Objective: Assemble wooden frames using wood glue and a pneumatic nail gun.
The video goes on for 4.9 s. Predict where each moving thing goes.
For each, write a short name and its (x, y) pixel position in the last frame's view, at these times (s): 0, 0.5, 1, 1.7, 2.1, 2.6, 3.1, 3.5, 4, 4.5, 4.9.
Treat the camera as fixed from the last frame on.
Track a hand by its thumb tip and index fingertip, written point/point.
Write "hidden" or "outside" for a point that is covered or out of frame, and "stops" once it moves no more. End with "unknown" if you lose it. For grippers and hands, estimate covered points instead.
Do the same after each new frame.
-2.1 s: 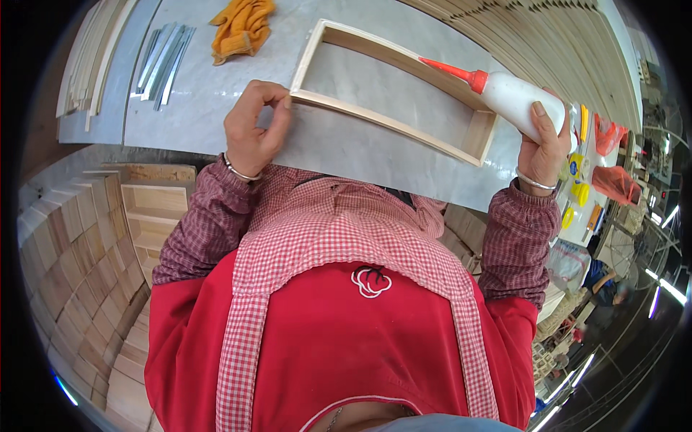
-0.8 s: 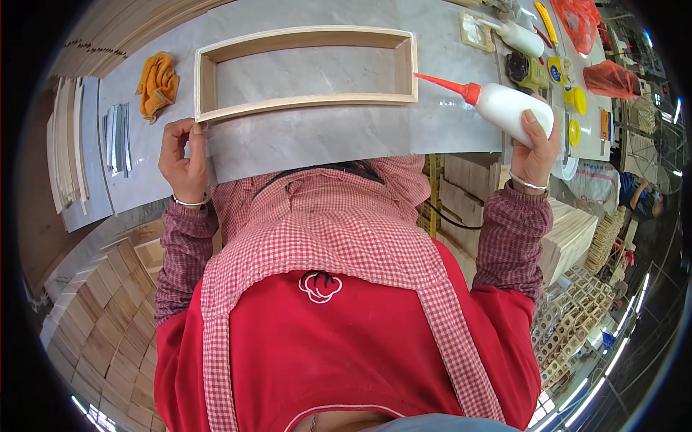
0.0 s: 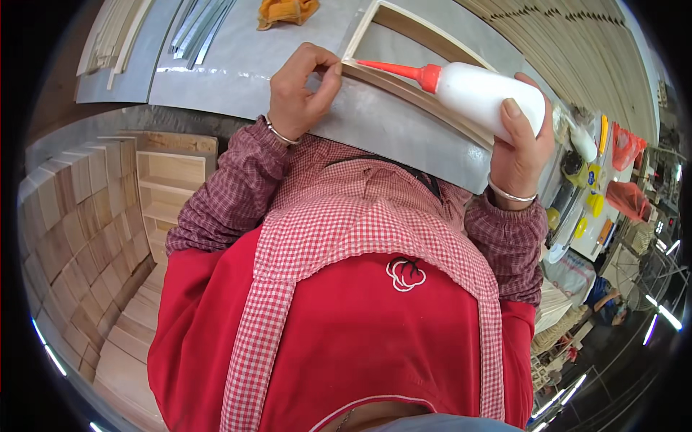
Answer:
glue bottle with red nozzle: (481, 95) (504, 123) (551, 204) (568, 206) (557, 182) (551, 179) stops
thin wooden panel: hidden hidden hidden hidden hidden (539, 304) (595, 298) (466, 148) (493, 135) (481, 179) (481, 83)
left hand: (334, 69)/(335, 66) (338, 72)/(338, 68) (327, 68)/(328, 64) (320, 64)/(319, 62) (319, 67)/(318, 65) (317, 71)/(318, 72) (305, 56)/(308, 47) (433, 187)/(490, 136) (457, 162)/(510, 135) (469, 220)/(511, 195) (454, 132)/(502, 90)
right hand: (508, 106)/(520, 78) (528, 131)/(538, 105) (559, 211)/(572, 194) (572, 213)/(575, 206) (553, 189)/(558, 197) (547, 306)/(543, 321) (570, 304)/(581, 309) (461, 199)/(473, 158) (486, 203)/(518, 166) (522, 175)/(498, 161) (525, 183)/(514, 170)

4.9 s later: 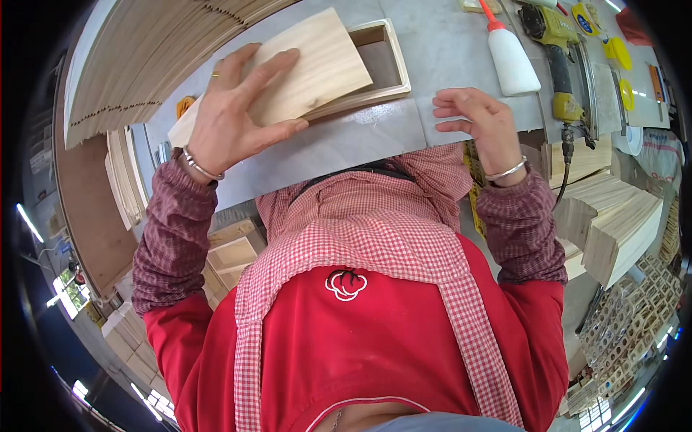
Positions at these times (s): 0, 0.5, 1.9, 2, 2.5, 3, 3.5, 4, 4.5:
thin wooden panel: (276, 81) (317, 74) (318, 75) (317, 75) (317, 75) (317, 76) (319, 77) (322, 72) (316, 77)
left hand: (306, 130)/(301, 59) (339, 108)/(353, 48) (363, 107)/(377, 44) (362, 107)/(378, 44) (363, 107)/(380, 48) (367, 108)/(381, 47) (361, 108)/(379, 46) (361, 108)/(381, 44) (366, 106)/(380, 45)
right hand: (461, 95)/(441, 92) (418, 101)/(416, 82) (395, 69)/(395, 42) (395, 68)/(395, 41) (393, 71)/(392, 41) (394, 70)/(390, 42) (396, 70)/(391, 46) (412, 107)/(407, 83) (392, 54)/(390, 35)

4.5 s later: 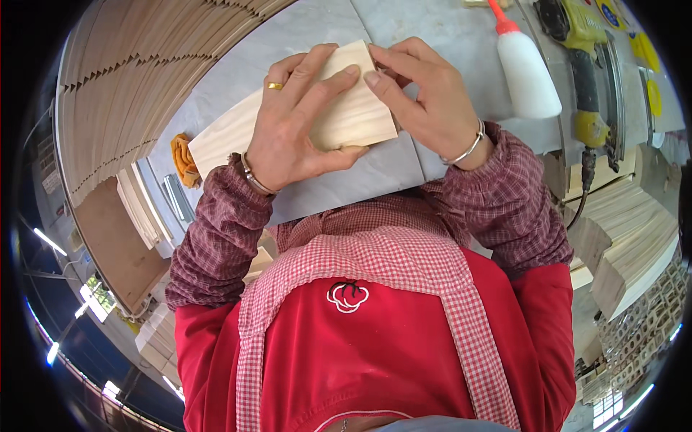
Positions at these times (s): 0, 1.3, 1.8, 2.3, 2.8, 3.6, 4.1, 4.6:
thin wooden panel: (297, 111) (267, 133) stops
yellow-green pneumatic nail gun: (585, 67) (561, 158) (444, 107) (396, 26) (417, 25) (466, 85) (457, 106) (484, 185)
left hand: (355, 141)/(361, 71) (379, 126)/(365, 56) (379, 121)/(364, 53) (376, 118)/(374, 53) (377, 118)/(373, 55) (378, 119)/(370, 58) (370, 104)/(368, 52) (378, 120)/(349, 55)
right hand: (378, 78)/(373, 52) (557, 204)/(571, 172) (507, 180)/(510, 129) (477, 83)/(490, 72) (500, 95)/(501, 70) (527, 156)/(523, 112) (521, 161)/(510, 114) (503, 238)/(500, 197)

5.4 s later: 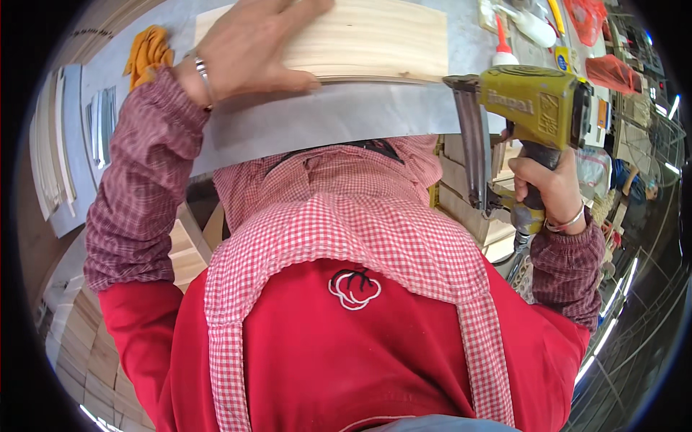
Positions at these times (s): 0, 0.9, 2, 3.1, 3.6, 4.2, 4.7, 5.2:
yellow-green pneumatic nail gun: (528, 121) (517, 103) (525, 95) (534, 83) (516, 83) (513, 85) (511, 92) (494, 95)
left hand: (321, 80)/(330, 4) (379, 57)/outside (380, 132)/(413, 68) (407, 167)/(418, 146) (416, 193)/(427, 175) (419, 187)/(430, 167) (418, 185)/(429, 168) (411, 183)/(421, 169)
right hand: (516, 166)/(509, 141) (515, 170)/(509, 132) (520, 161)/(512, 142) (520, 162)/(513, 135) (491, 184)/(487, 156) (501, 183)/(505, 164) (499, 190)/(495, 155) (489, 189)/(472, 168)

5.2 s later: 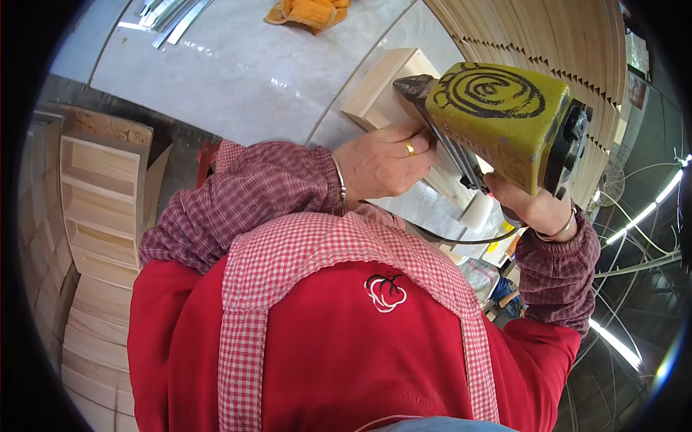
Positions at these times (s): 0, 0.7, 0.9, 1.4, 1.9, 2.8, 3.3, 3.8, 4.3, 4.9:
rectangular wooden frame: (378, 86) (378, 86) (378, 86) (378, 86) (366, 71) (306, 11) (70, 171) (112, 284) (108, 267) hidden
thin wooden panel: (416, 119) (416, 119) (416, 119) (416, 119) (416, 119) (311, 15) (64, 195) (112, 276) (109, 260) hidden
yellow-green pneumatic nail gun: (500, 124) (493, 133) (484, 123) (557, 157) (527, 184) (543, 208) stops
left hand: (417, 162)/(433, 152) (394, 167)/(414, 152) (393, 163)/(413, 147) (381, 95)/(387, 91) (417, 77)/(468, 49) (108, 19)/outside (206, 233)/(184, 228) (155, 289)/(150, 287) (156, 278)/(149, 277) (136, 188)/(117, 153)
right hand: (490, 183)/(492, 155) (484, 197)/(485, 161) (483, 189)/(486, 153) (543, 175)/(542, 181) (512, 196)/(520, 200) (483, 120)/(451, 50) (174, 202)/(133, 130) (250, 156)/(233, 120) (260, 176)/(253, 150) (535, 161)/(535, 144)

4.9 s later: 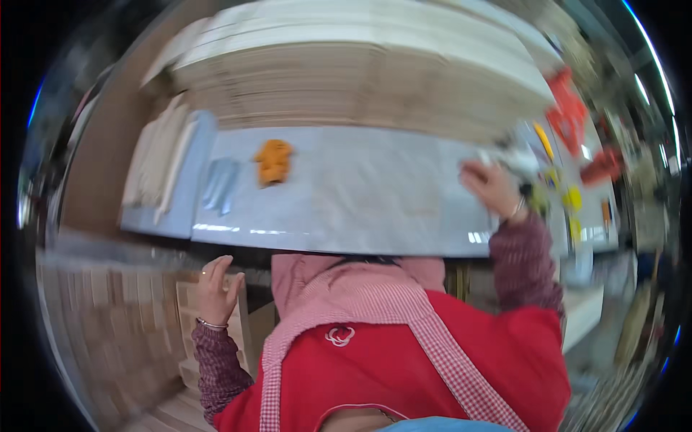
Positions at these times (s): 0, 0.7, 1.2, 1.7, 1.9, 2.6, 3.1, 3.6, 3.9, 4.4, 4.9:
glue bottle with white nozzle: (521, 162) (513, 160) (513, 161) (547, 164) (514, 169) (433, 83) (346, 44) (321, 51) (323, 40) outside outside
left hand: (238, 278)/(228, 261) (311, 239)/(311, 222) (314, 247)/(309, 233) (315, 227)/(311, 211) (399, 202)/(396, 170) (439, 124)/(421, 73) (367, 79)/(338, 40) (343, 83)/(313, 50) (345, 70)/(315, 39) outside outside
right hand: (466, 180)/(464, 168) (520, 172)/(518, 150) (520, 174)/(519, 154) (541, 179)/(548, 160) (510, 180)/(514, 157) (544, 76)/(530, 69) (540, 65)/(537, 70) (531, 48)/(528, 54) (533, 41)/(531, 48) outside outside

